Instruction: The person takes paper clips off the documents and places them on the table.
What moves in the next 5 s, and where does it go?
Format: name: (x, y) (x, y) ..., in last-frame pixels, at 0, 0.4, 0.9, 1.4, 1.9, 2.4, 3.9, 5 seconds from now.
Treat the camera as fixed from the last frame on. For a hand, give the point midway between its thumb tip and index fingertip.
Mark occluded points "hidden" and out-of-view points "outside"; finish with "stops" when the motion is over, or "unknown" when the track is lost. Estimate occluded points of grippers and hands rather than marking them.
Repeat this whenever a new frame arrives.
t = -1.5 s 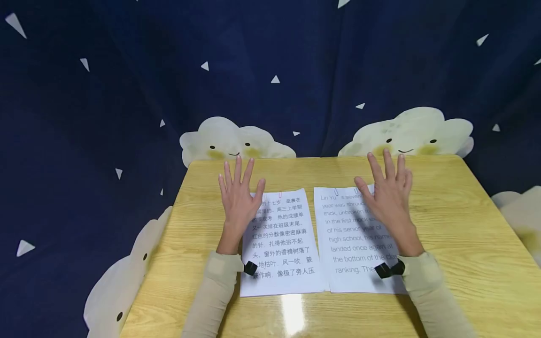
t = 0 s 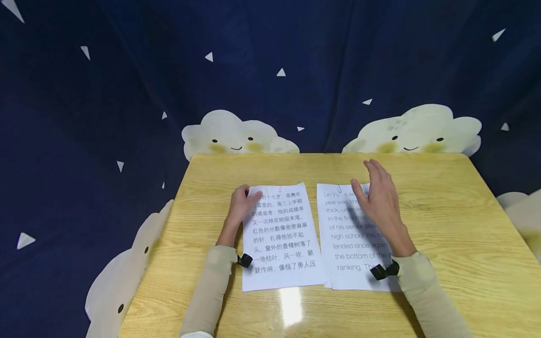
Chinese-text document: (281, 235) (275, 228) (275, 227) (279, 227) (291, 232) (302, 240) (312, 242) (312, 241)
pink paper clip: (280, 189) (278, 179) (282, 178) (289, 175) (301, 177) (314, 183) (323, 186) (323, 186)
yellow paper clip: (264, 189) (261, 180) (265, 178) (269, 175) (280, 176) (292, 181) (302, 185) (302, 184)
left hand: (258, 194) (261, 181) (264, 181) (266, 178) (277, 180) (288, 185) (298, 188) (299, 188)
right hand: (361, 171) (354, 173) (348, 168) (345, 172) (340, 174) (327, 179) stops

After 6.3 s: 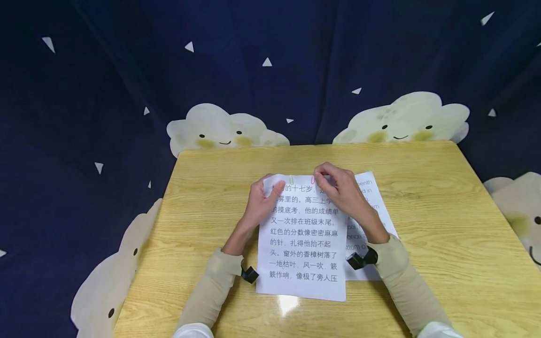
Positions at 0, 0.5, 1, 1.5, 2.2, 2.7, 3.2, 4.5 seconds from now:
pink paper clip: (312, 179) (313, 180) (312, 179) (318, 176) (316, 177) (317, 177) (319, 176) (329, 168)
right hand: (316, 176) (316, 176) (316, 176) (322, 172) (319, 174) (320, 174) (321, 173) (333, 167)

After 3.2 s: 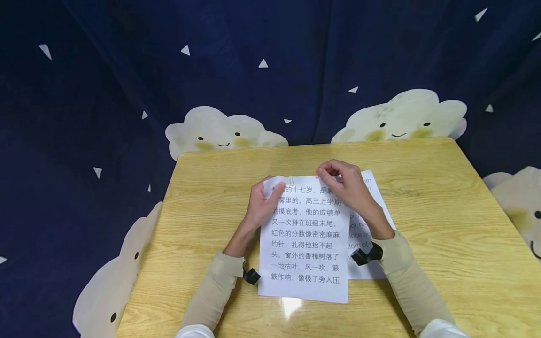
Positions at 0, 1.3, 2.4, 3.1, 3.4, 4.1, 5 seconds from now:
pink paper clip: (317, 176) (327, 168) (337, 164) (344, 166) (348, 165) (357, 162) (374, 163)
right hand: (319, 173) (331, 166) (341, 161) (347, 157) (352, 156) (361, 154) (377, 155)

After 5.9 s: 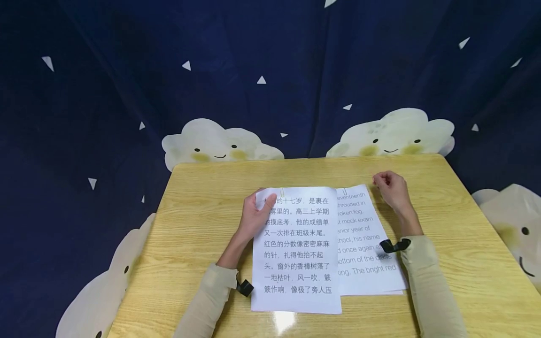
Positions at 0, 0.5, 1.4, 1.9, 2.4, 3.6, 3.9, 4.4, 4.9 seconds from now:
right hand: (377, 177) (378, 180) (381, 183) (384, 182) (387, 180) (360, 162) (340, 164) (320, 170) (302, 180)

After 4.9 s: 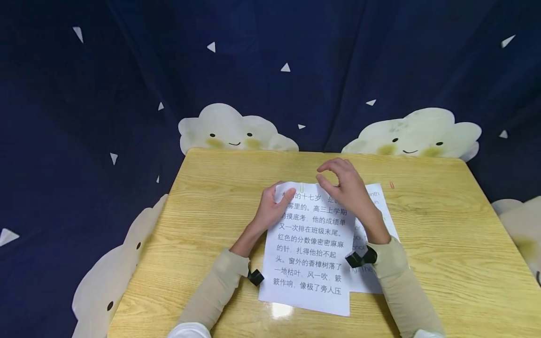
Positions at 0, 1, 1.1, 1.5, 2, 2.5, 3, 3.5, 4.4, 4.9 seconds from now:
right hand: (320, 174) (308, 187) (308, 187) (309, 187) (311, 189) (312, 188) (313, 188) (313, 188) (317, 185) (319, 185)

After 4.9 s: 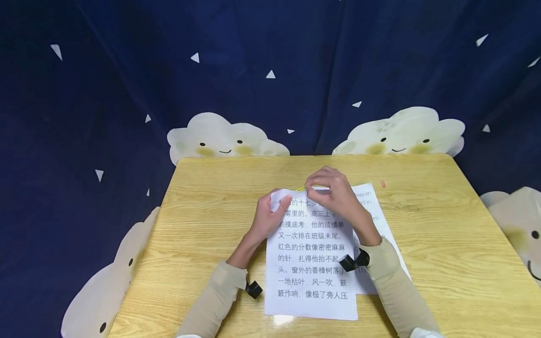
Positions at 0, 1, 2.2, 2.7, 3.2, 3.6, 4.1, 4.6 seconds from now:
yellow paper clip: (301, 188) (315, 186) (324, 182) (329, 177) (340, 173) (353, 170) (372, 167) (379, 170)
right hand: (310, 189) (320, 187) (331, 180) (333, 176) (343, 171) (356, 170) (375, 166) (381, 168)

